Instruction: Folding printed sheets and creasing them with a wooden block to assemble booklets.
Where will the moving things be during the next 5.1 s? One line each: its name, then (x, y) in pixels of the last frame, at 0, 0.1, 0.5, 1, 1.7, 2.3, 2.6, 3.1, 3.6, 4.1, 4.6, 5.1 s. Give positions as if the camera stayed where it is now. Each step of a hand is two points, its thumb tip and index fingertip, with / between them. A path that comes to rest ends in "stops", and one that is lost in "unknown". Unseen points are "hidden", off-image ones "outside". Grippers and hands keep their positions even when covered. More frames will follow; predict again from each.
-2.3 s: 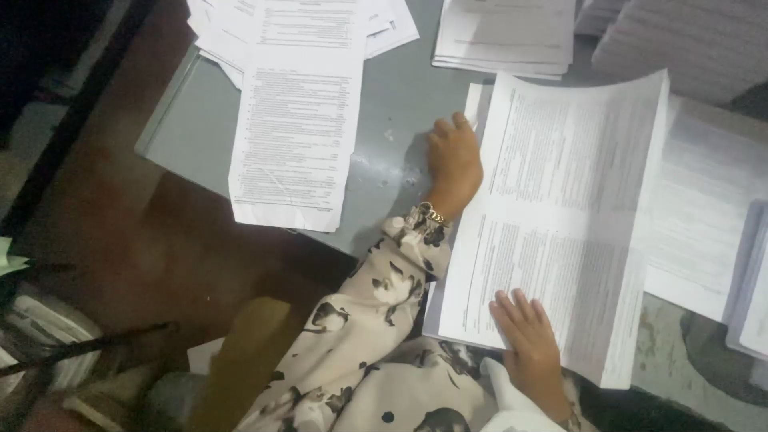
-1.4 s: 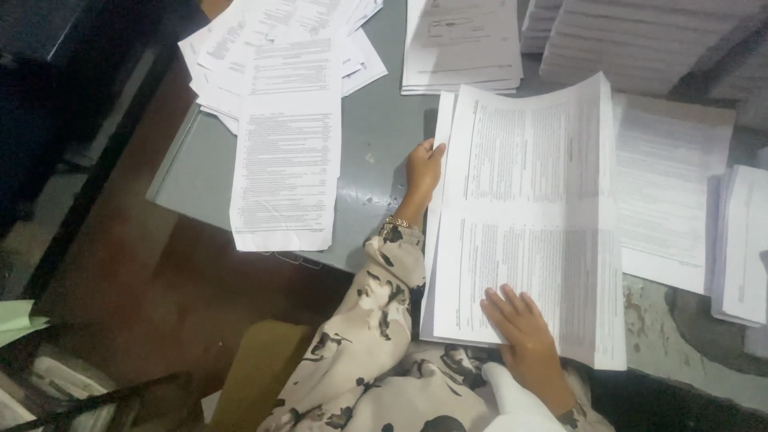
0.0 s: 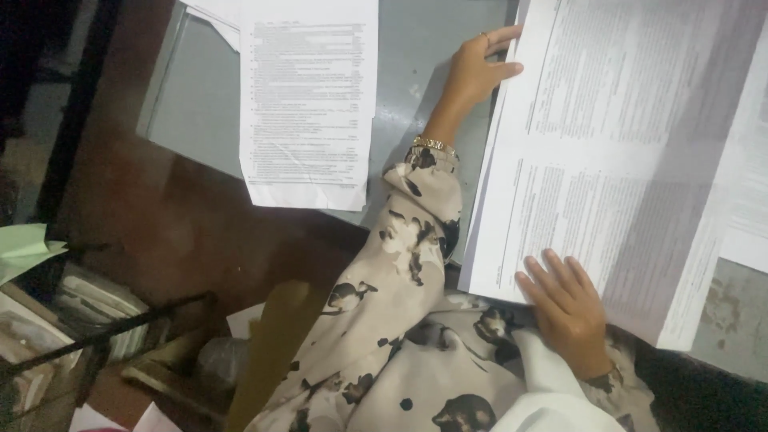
large folded printed sheet: (612, 154) (611, 155) (603, 149) (592, 157) (592, 165) (586, 164) (583, 164) (584, 163) (585, 162) (589, 162) (594, 162) (596, 162)
left hand: (518, 70)/(519, 27) (517, 69)/(519, 27) (512, 65)/(517, 24) (488, 151)/(479, 136) (489, 153)/(489, 138) (479, 152)/(487, 134) (477, 155)/(487, 134) (477, 153)/(489, 133) (478, 155)/(488, 134) (477, 153)/(488, 134) (488, 143)/(491, 134) (490, 147)/(482, 136)
right hand: (530, 289)/(519, 274) (522, 294)/(518, 281) (510, 296)/(507, 283) (510, 295)/(502, 283) (489, 329)/(500, 285) (500, 296)/(489, 285) (502, 296)/(491, 286) stops

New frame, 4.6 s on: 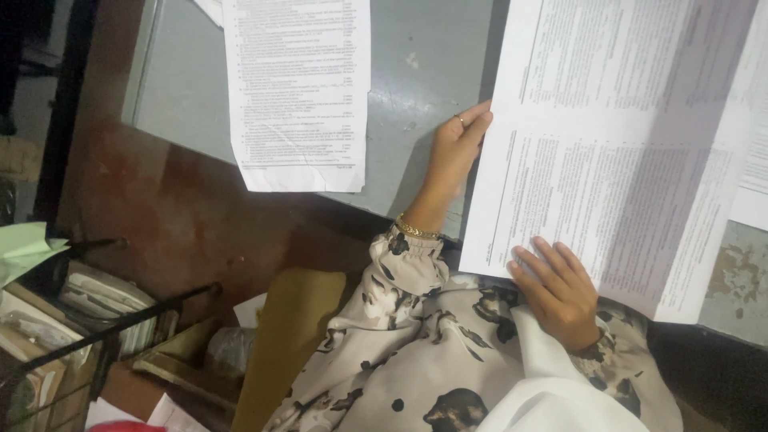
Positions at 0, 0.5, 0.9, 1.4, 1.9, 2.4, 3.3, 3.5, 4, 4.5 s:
large folded printed sheet: (613, 127) (614, 127) (613, 126) (606, 130) (605, 128) (606, 127) (609, 128) (612, 127) (592, 141) (563, 151)
left hand: (496, 112)/(499, 103) (498, 117)/(489, 106) (498, 118)/(490, 107) (498, 118)/(491, 106) (499, 119)/(492, 107) (499, 119)/(490, 107) (495, 116)/(488, 107) (496, 116)/(488, 105) (483, 113)/(475, 95) (451, 124)/(440, 109)
right hand: (517, 274)/(504, 266) (520, 275)/(507, 264) (519, 275)/(508, 264) (520, 274)/(508, 264) (522, 275)/(509, 265) (522, 276)/(508, 266) (508, 284)/(507, 268) (584, 290)/(575, 252) (536, 196)/(560, 137) (540, 200)/(585, 151)

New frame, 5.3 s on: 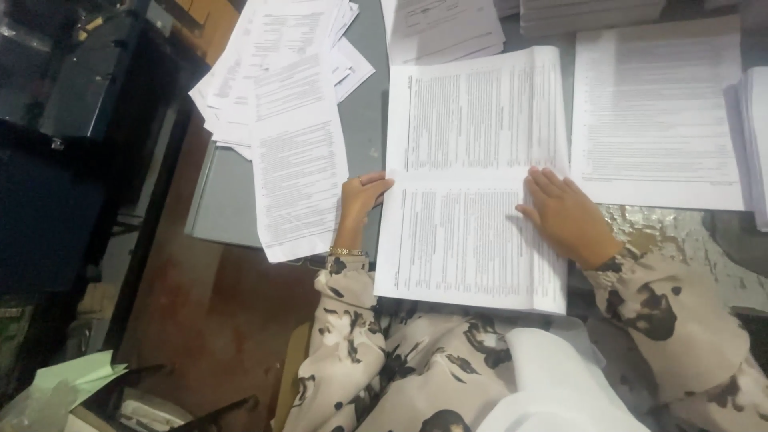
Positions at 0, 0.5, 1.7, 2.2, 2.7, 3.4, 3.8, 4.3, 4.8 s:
large folded printed sheet: (475, 180) (473, 175) (446, 140) (446, 135) (446, 136) (449, 139) (449, 136) (444, 139) (445, 141)
left hand: (394, 182)/(385, 176) (388, 178)/(378, 171) (369, 148)/(362, 142) (367, 142)/(362, 137) (367, 142)/(362, 138) (370, 143)/(364, 134) (364, 146)/(359, 138) (459, 142)/(394, 140) (482, 165)/(502, 150)
right hand: (517, 209)/(524, 181) (530, 203)/(537, 182) (508, 167)/(515, 145) (509, 158)/(520, 155) (509, 159)/(518, 149) (510, 165)/(513, 143) (510, 164)/(514, 140) (509, 168)/(517, 144) (511, 172)/(516, 146)

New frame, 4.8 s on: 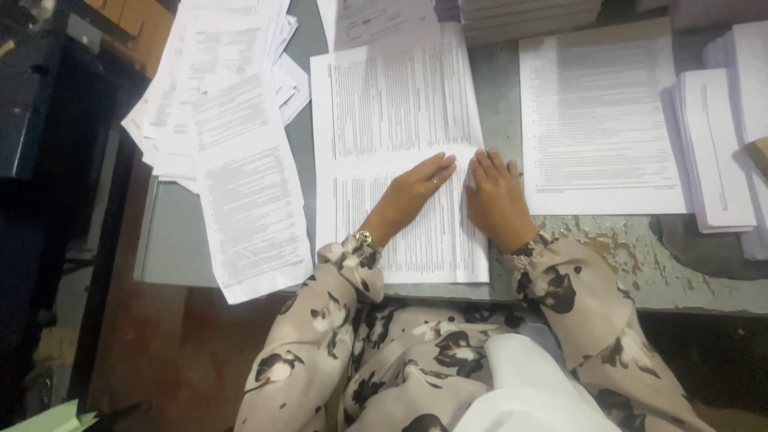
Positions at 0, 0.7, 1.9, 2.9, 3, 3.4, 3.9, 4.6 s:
large folded printed sheet: (400, 162) (399, 159) (397, 161) (398, 162) (396, 162) (396, 161) (399, 162) (402, 194)
left hand: (439, 184)/(457, 168) (455, 184)/(461, 168) (441, 176)/(458, 164) (451, 183)/(450, 147) (453, 185)/(450, 146) (453, 191)/(451, 153) (459, 199)/(448, 147) (467, 262)/(458, 189)
right hand: (469, 188)/(471, 161) (480, 194)/(475, 169) (507, 297)/(489, 282) (452, 206)/(452, 206) (452, 222)/(451, 223) (455, 282)/(458, 280) (470, 183)/(469, 176) (470, 234)/(478, 205)

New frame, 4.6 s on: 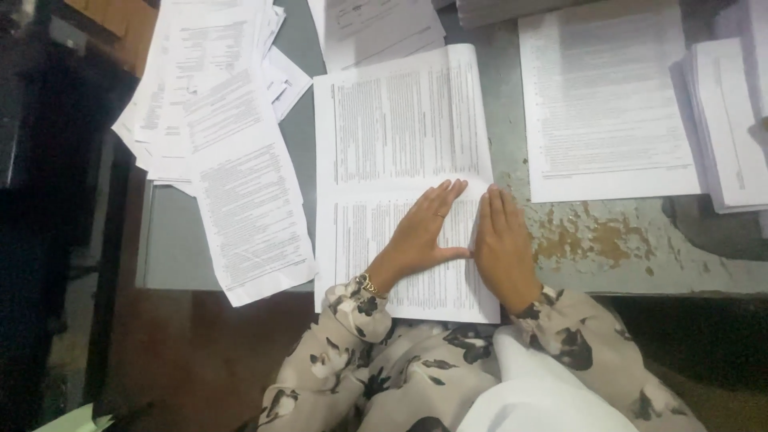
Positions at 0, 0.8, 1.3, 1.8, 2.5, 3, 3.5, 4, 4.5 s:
large folded printed sheet: (404, 190) (421, 188) (420, 187) (420, 191) (415, 189) (416, 186) (420, 187) (414, 182) (411, 170)
left hand: (475, 258)/(462, 183) (474, 266)/(482, 193) (485, 267)/(480, 193) (485, 267)/(482, 191) (498, 229)/(500, 192) (501, 225)/(497, 200) (500, 228)/(500, 191) (499, 224)/(496, 185) (494, 197)/(489, 171)
right hand: (476, 227)/(483, 197) (477, 220)/(488, 192) (492, 170)/(499, 145) (501, 98)/(506, 77) (505, 187)/(506, 188) (505, 147)/(507, 152) (512, 85)/(509, 100) (517, 35)/(511, 30) (502, 126)/(499, 123)

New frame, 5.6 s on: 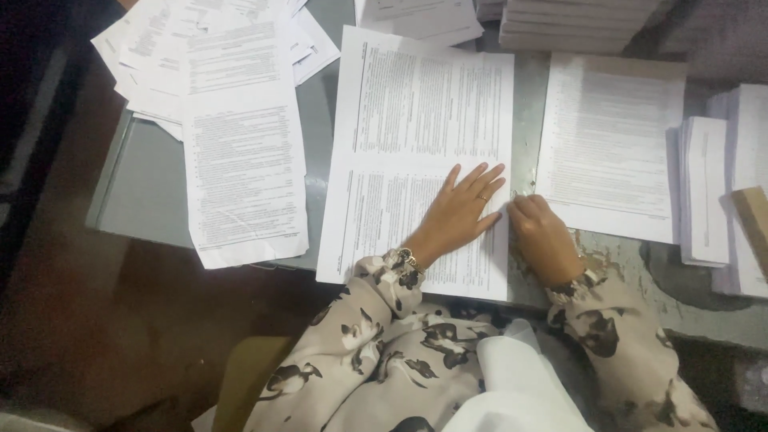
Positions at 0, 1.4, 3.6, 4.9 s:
large folded printed sheet: (420, 166) (420, 165) (526, 254) (595, 171)
left hand: (500, 214)/(506, 180) (505, 218)/(504, 177) (315, 99)/(313, 98) (548, 245)/(547, 228)
right hand: (515, 215)/(509, 213) (514, 344)/(500, 330) outside/(755, 131) (558, 232)/(571, 218)

